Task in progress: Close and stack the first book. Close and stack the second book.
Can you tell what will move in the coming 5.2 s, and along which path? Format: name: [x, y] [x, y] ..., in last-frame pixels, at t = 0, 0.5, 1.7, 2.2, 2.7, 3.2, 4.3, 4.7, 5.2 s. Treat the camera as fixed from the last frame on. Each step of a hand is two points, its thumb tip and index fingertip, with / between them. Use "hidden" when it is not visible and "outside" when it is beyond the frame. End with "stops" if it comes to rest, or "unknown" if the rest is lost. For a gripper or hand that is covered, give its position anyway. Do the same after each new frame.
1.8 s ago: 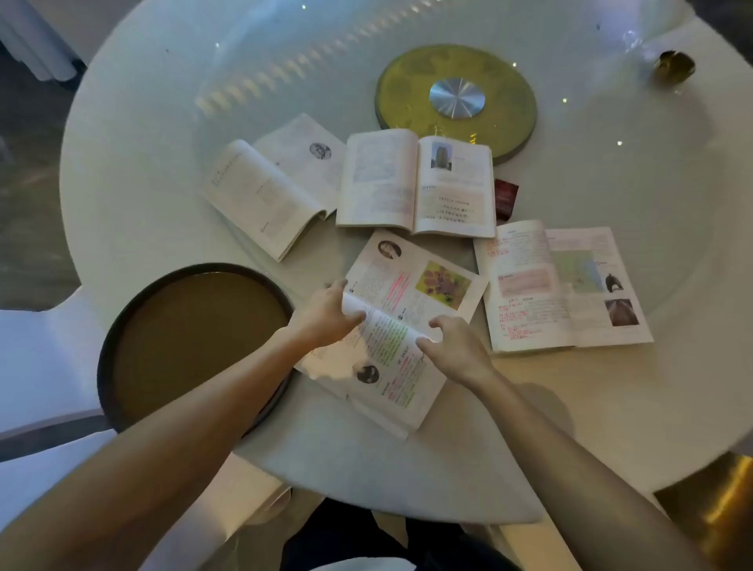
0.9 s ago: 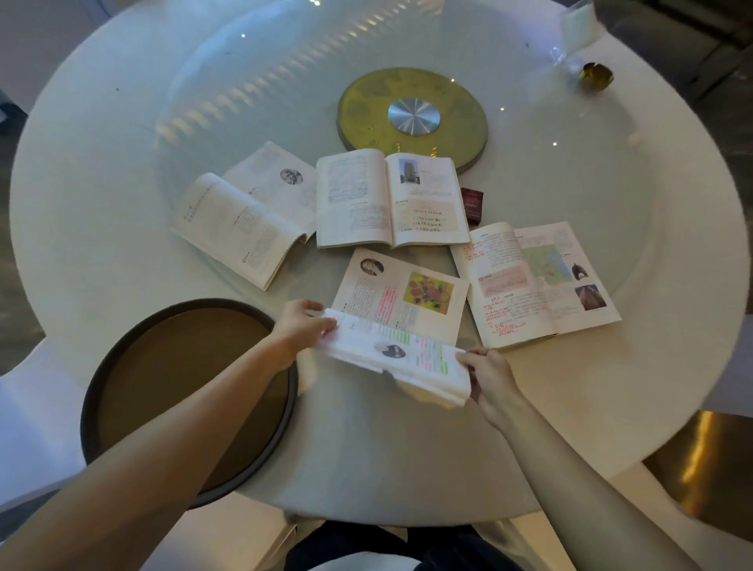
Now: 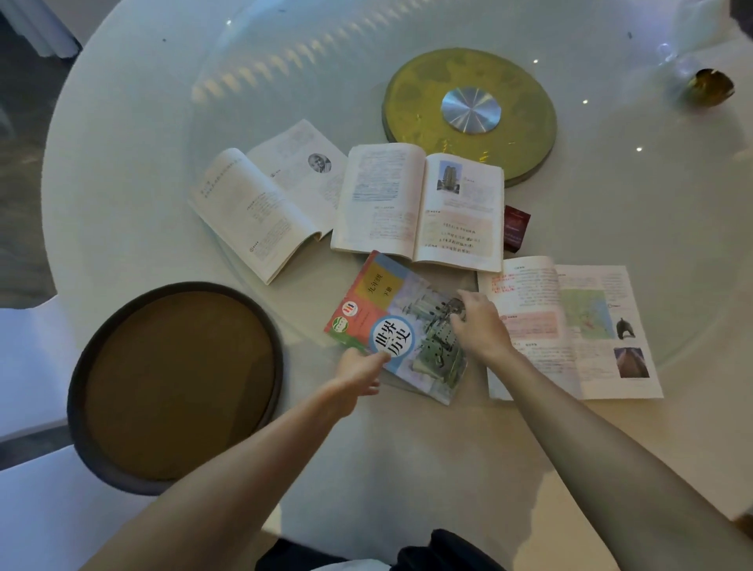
world history textbook with ship cover: [400, 328] [394, 340] [386, 341] stops
Chinese history textbook with horse cover: [569, 330] [569, 330] [552, 333] [548, 332] [591, 339] [581, 344] [411, 341] [389, 350] [389, 352]
left hand: [387, 354]/[384, 359] [359, 341]/[355, 342] [506, 352]/[478, 341] [536, 349]/[519, 348] [583, 348]/[555, 336] [627, 389]/[642, 371] [364, 352]/[361, 353] [338, 368]/[339, 356] [334, 355]/[339, 351]
right hand: [453, 314]/[460, 291] [449, 352]/[456, 354] [614, 370]/[616, 369] [641, 379]/[648, 378] [672, 391]/[653, 363] [639, 350]/[618, 347] [450, 357]/[445, 348] [431, 366]/[429, 360] [429, 370]/[433, 369]

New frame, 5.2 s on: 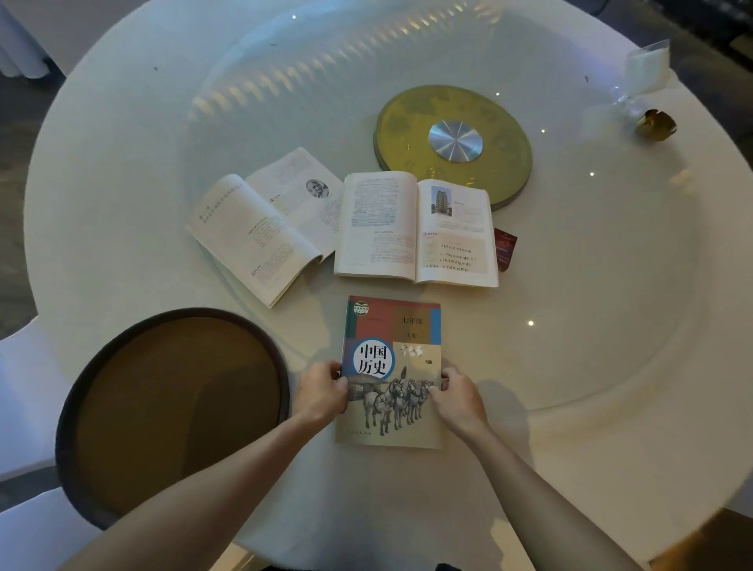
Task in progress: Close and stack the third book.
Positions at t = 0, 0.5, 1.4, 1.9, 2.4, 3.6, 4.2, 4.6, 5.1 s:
Chinese history textbook with golden relief cover: [418, 230] [418, 229] [425, 232] [438, 225] [453, 247] [392, 380] [389, 380] [390, 372] [397, 359]
left hand: [342, 377]/[346, 372] [365, 272]/[342, 271] [359, 237]/[357, 243] [409, 244]/[408, 225] [425, 271]/[435, 250] [352, 400]/[350, 380] [360, 384]/[356, 377] [364, 378]/[358, 372] [371, 355]/[372, 348]
right hand: [435, 386]/[438, 386] [479, 283]/[493, 281] [487, 272]/[482, 263] [471, 250]/[462, 228] [473, 254]/[460, 230] [437, 411]/[431, 399] [431, 378]/[428, 384] [430, 366]/[425, 363] [434, 350]/[434, 365]

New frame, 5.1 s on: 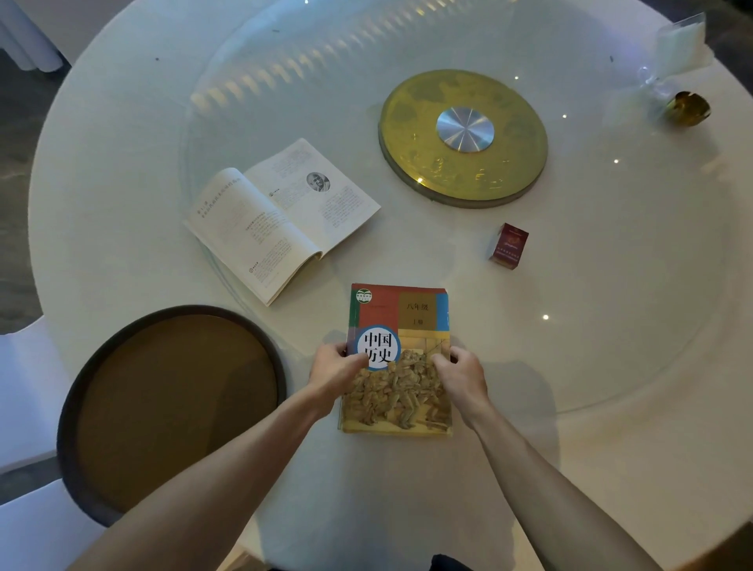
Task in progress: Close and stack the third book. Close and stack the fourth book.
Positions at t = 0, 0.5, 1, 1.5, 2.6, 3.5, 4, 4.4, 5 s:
Chinese history textbook with golden relief cover: [398, 360] [408, 330] [414, 348] [414, 348] [414, 348] [414, 348] [414, 348] [414, 348] hidden
world history book with beige cover: [281, 218] [281, 218] [281, 218] [280, 217] [286, 232] [351, 259] [393, 302] [419, 323] [410, 328]
left hand: [369, 358]/[370, 349] [384, 331]/[378, 318] [356, 297]/[351, 305] [255, 260]/[238, 279] [244, 277]/[232, 282] [356, 270]/[357, 266] [362, 314]/[351, 294] [381, 330]/[373, 313] [368, 339]/[373, 332]
right hand: [435, 353]/[435, 368] [443, 328]/[437, 336] [447, 308]/[458, 309] [362, 214]/[375, 201] [356, 230]/[348, 219] [394, 288]/[378, 267] [450, 312]/[428, 322] [459, 336]/[447, 343] [459, 346]/[457, 358]

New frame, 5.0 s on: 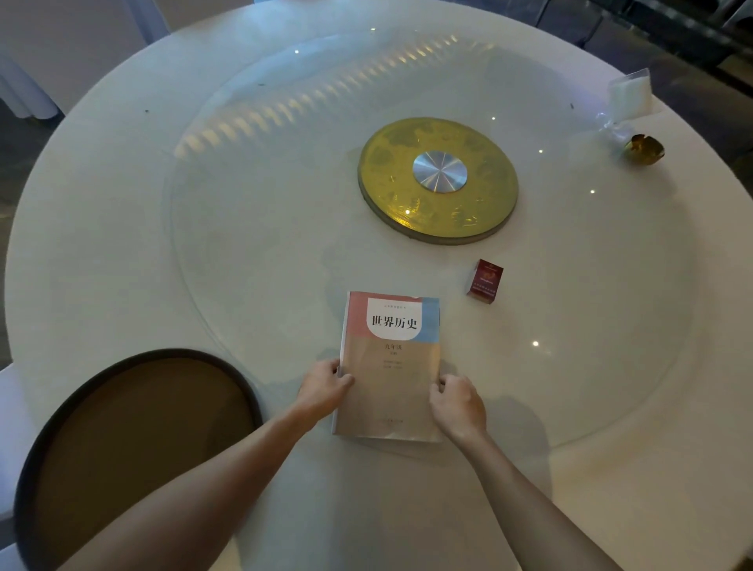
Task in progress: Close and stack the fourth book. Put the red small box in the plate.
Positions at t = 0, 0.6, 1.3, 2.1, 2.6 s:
small red box: [486, 280] [486, 280] [486, 280] [488, 277] [383, 270]
left hand: [347, 379]/[352, 372] [345, 374]/[348, 374] [375, 303]/[368, 299] [479, 284]/[479, 285] [362, 287]/[362, 287]
right hand: [439, 383]/[438, 395] [433, 379]/[437, 392] [468, 334]/[466, 347] [495, 292]/[491, 289] [391, 286]/[388, 281]

